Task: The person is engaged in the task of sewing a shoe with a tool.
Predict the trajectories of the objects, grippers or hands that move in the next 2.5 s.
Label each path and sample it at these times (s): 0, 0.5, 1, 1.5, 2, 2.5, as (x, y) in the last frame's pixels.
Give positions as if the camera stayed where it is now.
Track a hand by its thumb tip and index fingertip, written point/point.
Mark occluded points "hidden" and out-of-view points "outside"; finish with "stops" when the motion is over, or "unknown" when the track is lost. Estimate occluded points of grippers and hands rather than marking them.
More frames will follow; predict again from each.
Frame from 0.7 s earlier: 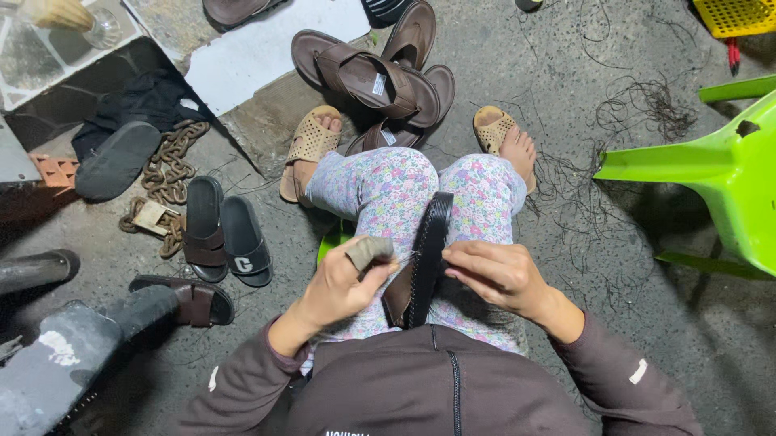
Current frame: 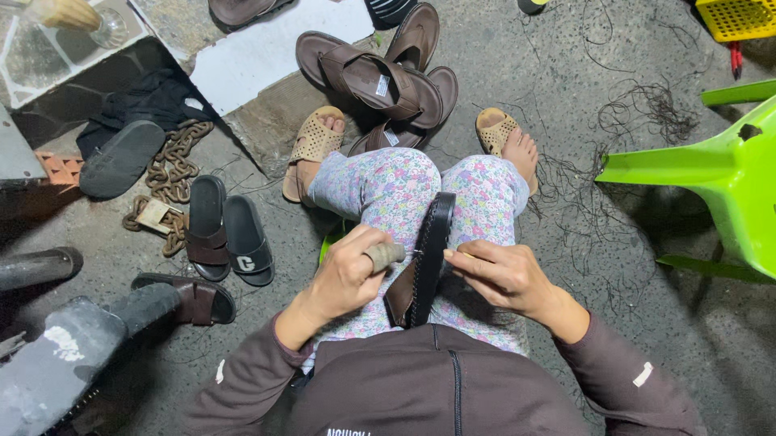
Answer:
green-handled sewing awl: (395, 253) (347, 248) (389, 262) (397, 289) (399, 252) (398, 251)
left hand: (392, 259)/(397, 255) (371, 233)/(377, 230) (402, 265)/(390, 272) (401, 290)/(413, 285) (411, 252)/(402, 246) (400, 247)/(398, 245)

